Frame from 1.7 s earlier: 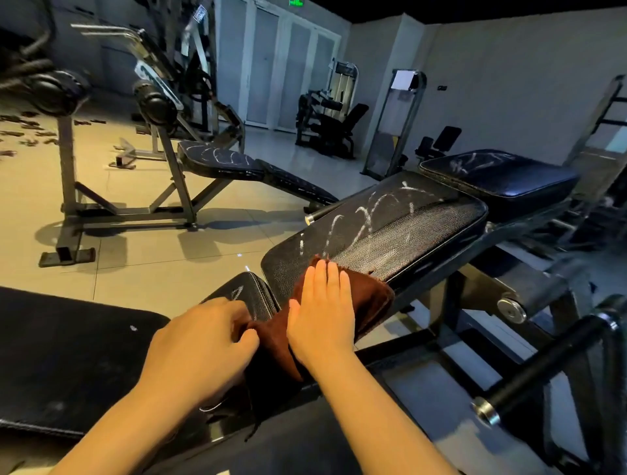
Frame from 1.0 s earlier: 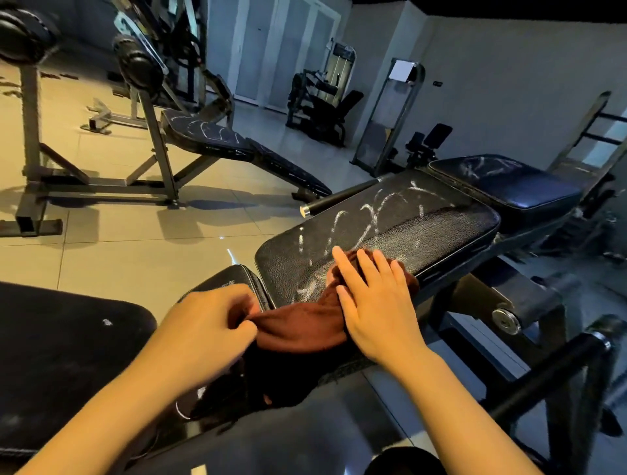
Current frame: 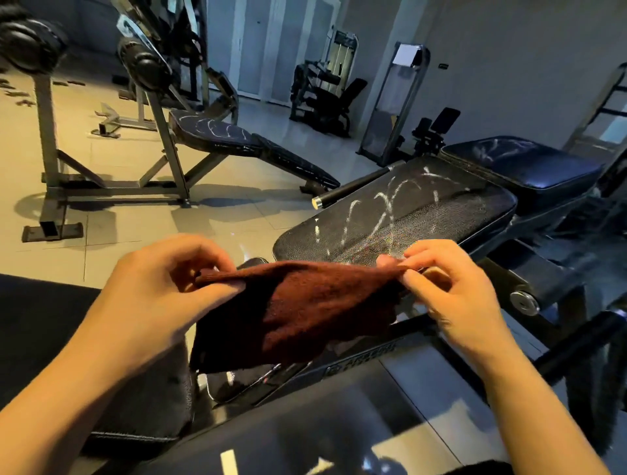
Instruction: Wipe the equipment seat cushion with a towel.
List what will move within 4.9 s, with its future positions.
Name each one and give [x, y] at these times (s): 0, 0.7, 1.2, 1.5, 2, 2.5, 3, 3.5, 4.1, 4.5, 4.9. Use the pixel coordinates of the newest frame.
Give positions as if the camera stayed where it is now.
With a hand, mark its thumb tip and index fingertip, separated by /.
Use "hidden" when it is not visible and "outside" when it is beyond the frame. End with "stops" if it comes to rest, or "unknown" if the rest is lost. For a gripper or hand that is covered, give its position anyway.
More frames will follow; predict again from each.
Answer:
brown towel: [294, 309] [357, 285] [367, 271] [370, 268] [350, 297] [348, 296] [363, 321] [355, 270] [373, 245] [361, 270] [419, 243]
left hand: [241, 288]/[245, 261] [299, 262]/[298, 265] [314, 272]/[307, 246] [305, 267]/[302, 250] [273, 262]/[284, 255] [340, 285]/[325, 285] [348, 283]/[360, 254] [298, 186]/[312, 168] [430, 248]/[421, 214] [420, 296]/[409, 265] [481, 229]/[457, 193]
right hand: [396, 268]/[394, 268] [361, 282]/[366, 263] [380, 248]/[379, 227] [373, 257]/[375, 238] [367, 281]/[369, 262] [386, 248]/[366, 234] [439, 323]/[432, 295] [422, 241]/[444, 258] [487, 220]/[485, 225] [486, 242]/[487, 238] [513, 261]/[512, 257]

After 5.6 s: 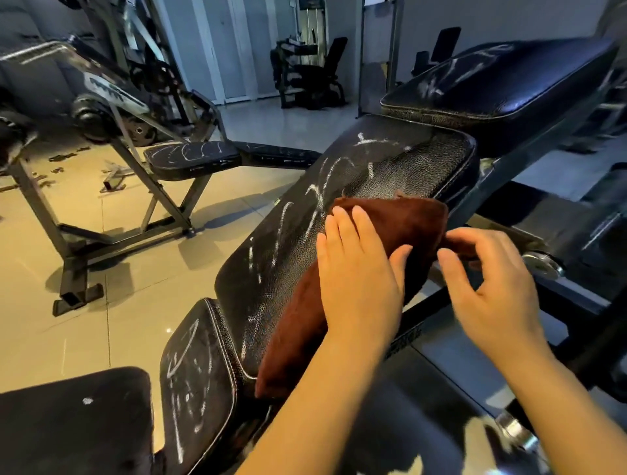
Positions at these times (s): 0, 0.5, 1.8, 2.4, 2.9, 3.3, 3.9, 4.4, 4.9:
brown towel: [343, 279] [301, 328] [409, 273] [433, 259] [437, 244] [405, 292] [383, 290] [406, 379] outside
left hand: [397, 242]/[348, 220] [362, 293]/[319, 257] [429, 241]/[401, 187] [443, 206]/[411, 162] [477, 178]/[423, 124] [419, 232]/[402, 174] [382, 209]/[381, 210] [357, 336]/[369, 327] [298, 470]/[295, 453]
right hand: [446, 249]/[443, 234] [433, 266]/[432, 247] [512, 265]/[515, 257] [505, 280]/[512, 263] [503, 287]/[512, 266] [502, 267]/[493, 261] [420, 256]/[419, 256] [461, 339]/[460, 335] [449, 418]/[451, 419]

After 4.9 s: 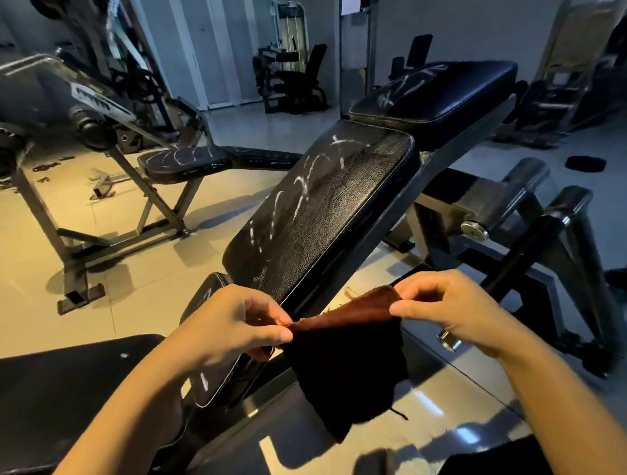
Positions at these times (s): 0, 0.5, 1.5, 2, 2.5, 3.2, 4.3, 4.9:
brown towel: [348, 357] [353, 342] [303, 258] [320, 252] [282, 286] [313, 255] [336, 231] [369, 205]
left hand: [297, 339]/[295, 334] [304, 345]/[295, 322] [226, 264]/[222, 246] [214, 310]/[215, 290] [242, 336]/[206, 269] [277, 313]/[240, 233] [284, 321]/[236, 237] [273, 326]/[233, 250]
right hand: [390, 309]/[392, 312] [398, 295]/[376, 279] [277, 269]/[277, 244] [298, 251]/[304, 230] [256, 303]/[263, 279] [301, 240]/[308, 222] [319, 206]/[329, 183] [360, 172]/[368, 157]

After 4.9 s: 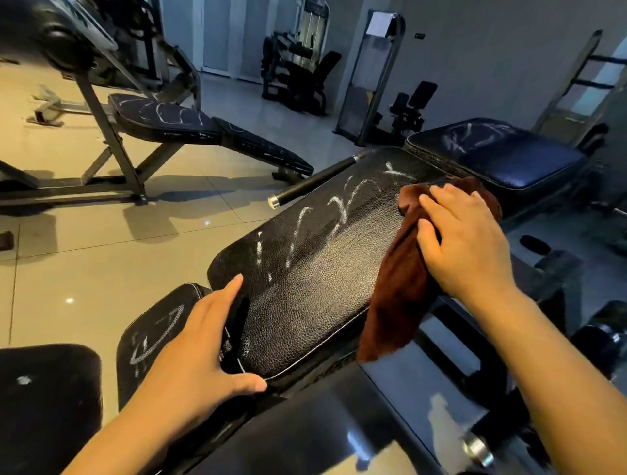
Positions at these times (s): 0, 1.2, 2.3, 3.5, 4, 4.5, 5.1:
brown towel: [416, 260] [322, 333] [401, 268] [314, 343] [362, 292] [294, 361] [290, 357]
left hand: [269, 391]/[244, 277] [294, 390]/[241, 281] [294, 401]/[255, 297] [273, 402]/[241, 295] [232, 357]/[231, 295] [229, 357]/[235, 289] [223, 359]/[231, 298]
right hand: [424, 221]/[428, 203] [316, 304]/[361, 278] [435, 218]/[484, 198] [322, 307]/[363, 286] [403, 259]/[450, 248] [303, 323]/[354, 309] [285, 331]/[344, 325]

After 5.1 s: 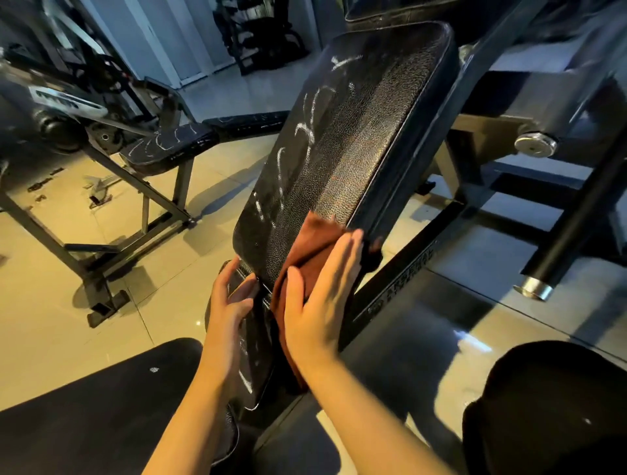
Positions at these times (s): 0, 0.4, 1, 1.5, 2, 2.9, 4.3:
brown towel: [312, 279] [307, 293] [292, 367] [293, 394] [297, 375] [281, 374] [337, 354]
left hand: [256, 301]/[243, 255] [289, 324]/[275, 307] [273, 337]/[301, 310] [284, 320]/[294, 309] [291, 305]/[298, 302] [281, 321]/[284, 316] [313, 362]/[311, 319]
right hand: [298, 261]/[348, 234] [291, 283]/[326, 237] [317, 314]/[297, 291] [323, 363]/[331, 357] [354, 300]/[350, 290] [324, 358]/[312, 332] [397, 263]/[389, 263]

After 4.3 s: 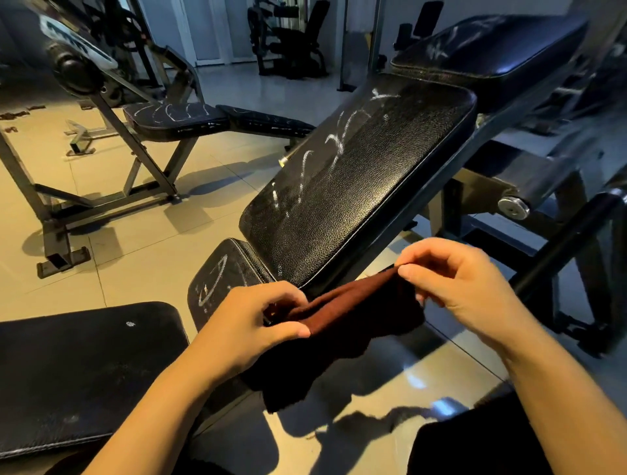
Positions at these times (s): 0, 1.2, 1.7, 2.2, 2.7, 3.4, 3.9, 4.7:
brown towel: [333, 331] [356, 289] [383, 299] [350, 305] [358, 309] [354, 313] [350, 334] [339, 255]
left hand: [313, 333]/[314, 298] [289, 248]/[283, 235] [301, 269]/[293, 272] [267, 277]/[281, 252] [275, 266]/[287, 258] [275, 278]/[292, 252] [266, 280]/[285, 248] [313, 213]/[296, 183]
right hand: [399, 266]/[394, 264] [477, 258]/[467, 239] [488, 252]/[482, 248] [475, 267]/[466, 257] [481, 274]/[474, 267] [474, 287]/[467, 277] [462, 299]/[446, 281] [401, 245]/[392, 215]

